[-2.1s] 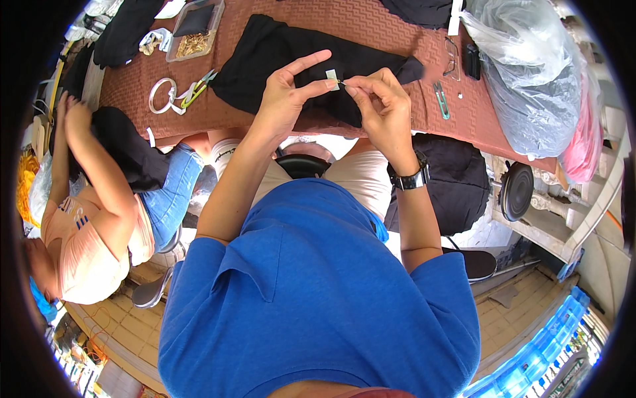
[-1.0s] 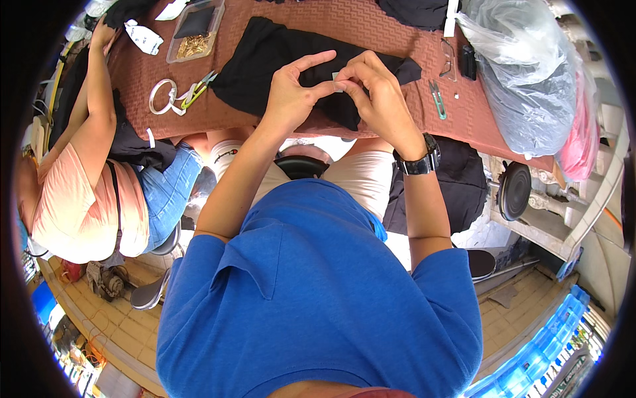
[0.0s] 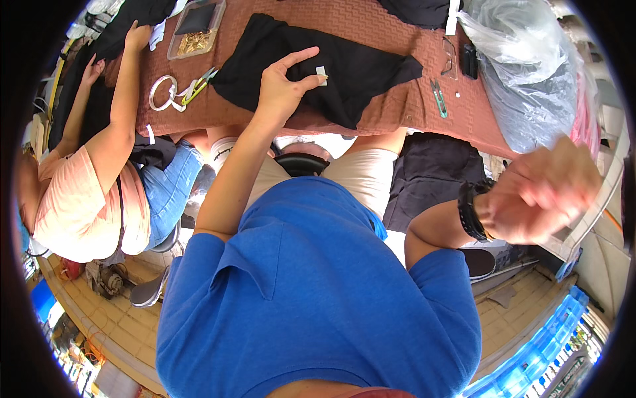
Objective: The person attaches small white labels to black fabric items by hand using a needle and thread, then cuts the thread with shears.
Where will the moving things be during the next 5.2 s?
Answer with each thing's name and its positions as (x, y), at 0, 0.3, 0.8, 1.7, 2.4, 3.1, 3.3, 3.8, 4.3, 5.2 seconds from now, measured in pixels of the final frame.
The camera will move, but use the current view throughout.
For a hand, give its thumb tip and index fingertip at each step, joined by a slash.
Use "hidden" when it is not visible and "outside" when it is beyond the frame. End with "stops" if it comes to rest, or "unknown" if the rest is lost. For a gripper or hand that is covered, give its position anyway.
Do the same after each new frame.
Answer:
sewing needle with thread: (358, 72) (353, 75) (342, 77) (341, 79) (342, 83) stops
left hand: (321, 80)/(319, 53) (327, 78)/(326, 50) (331, 80)/(328, 51) (332, 84)/(331, 55) (335, 86)/(332, 57) (319, 85)/(318, 59) (326, 82)/(322, 54) (328, 82)/(325, 52) (331, 81)/(326, 51) (323, 85)/(334, 53)
right hand: (539, 178)/(567, 182) (360, 84)/(359, 79) (356, 88)/(350, 77) (349, 86)/(348, 78) (351, 83)/(348, 77) (579, 186)/(599, 173) (542, 138)/(561, 138) (345, 88)/(346, 81) (345, 87)/(345, 80) (360, 66)/(361, 53)

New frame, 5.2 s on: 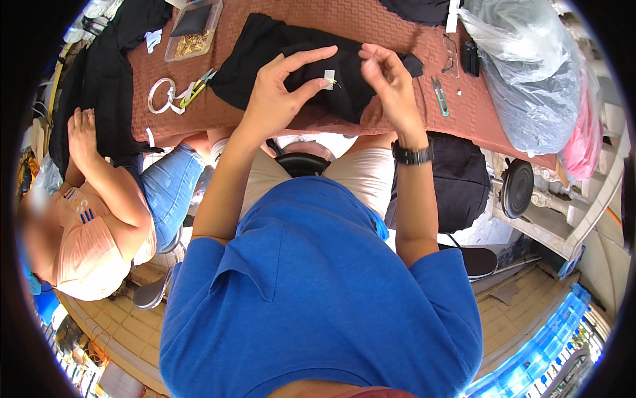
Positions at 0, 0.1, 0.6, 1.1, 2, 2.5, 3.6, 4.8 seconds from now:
small white label: (329, 78) (331, 76) (328, 54) hidden hidden hidden hidden hidden
sewing needle with thread: (338, 84) (339, 83) (322, 72) (308, 64) (438, 81) (600, 248) (337, 58) (335, 63)
left hand: (323, 85)/(333, 53) (325, 84)/(334, 49) (293, 49)/(300, 49) (283, 56)/(301, 62) (322, 81)/(322, 75) (322, 82)/(316, 76) (321, 55)/(330, 57) (318, 56)/(332, 64)
right hand: (360, 65)/(361, 51) (368, 46)/(345, 57) (324, 25)/(322, 21) (290, 139)/(296, 129) (532, 102)/(522, 72) (569, 266)/(580, 252) (340, 61)/(347, 62) (333, 74)/(335, 66)

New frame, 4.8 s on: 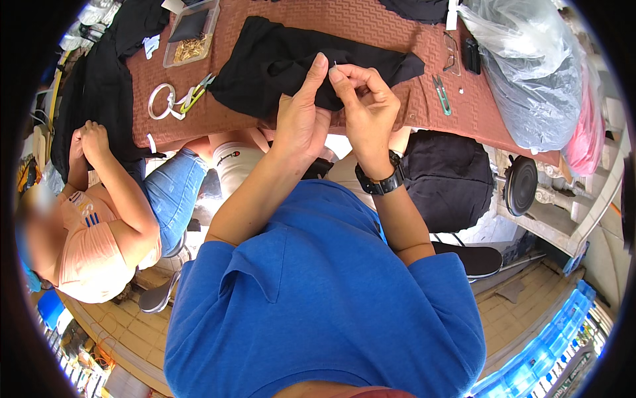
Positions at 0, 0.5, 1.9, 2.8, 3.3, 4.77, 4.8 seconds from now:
sewing needle with thread: (335, 65) (334, 66) (329, 64) (328, 64) (326, 64) (324, 58) (324, 58)
left hand: (318, 58)/(332, 66) (318, 60)/(330, 68) (311, 56)/(327, 73) (313, 55)/(327, 71) (311, 55)/(321, 71) (320, 65)/(320, 60) (320, 65)/(319, 59)
right hand: (333, 76)/(335, 68) (334, 74)/(334, 67) (326, 72)/(329, 64) (325, 73)/(328, 64) (324, 72)/(327, 64) (344, 69)/(342, 74) (346, 68)/(345, 73)

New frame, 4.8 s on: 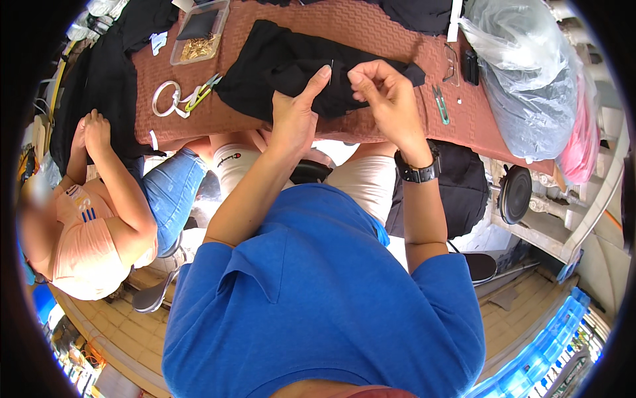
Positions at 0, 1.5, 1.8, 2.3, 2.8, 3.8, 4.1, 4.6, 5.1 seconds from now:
black fabric garment: (312, 66) (307, 64) (308, 65) (311, 65) (309, 67) (308, 67) (304, 68) (296, 67) (291, 66)
sewing needle with thread: (332, 65) (332, 61) (333, 59) (337, 65) (489, 31) (522, 44) (464, 16) (328, 45) (307, 66)
left hand: (327, 71)/(327, 65) (323, 67)/(322, 75) (327, 67)/(326, 78) (329, 73)/(330, 71) (321, 79)/(321, 75) (311, 88)/(313, 88) (314, 77)/(322, 77) (294, 70)/(306, 69) (289, 71)/(302, 64)
right hand: (352, 75)/(351, 80) (329, 86)/(333, 82) (327, 84)/(334, 79) (342, 58)/(340, 57) (513, 29)/(512, 33) (547, 49)/(543, 50) (481, 15)/(480, 8) (342, 49)/(338, 41) (323, 73)/(319, 62)

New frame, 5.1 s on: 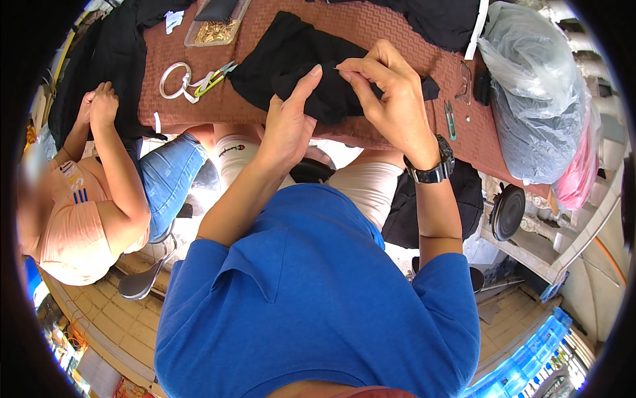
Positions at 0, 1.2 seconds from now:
left hand: (316, 70)/(329, 65) (340, 82)/(342, 70)
right hand: (350, 77)/(348, 66) (343, 69)/(363, 60)

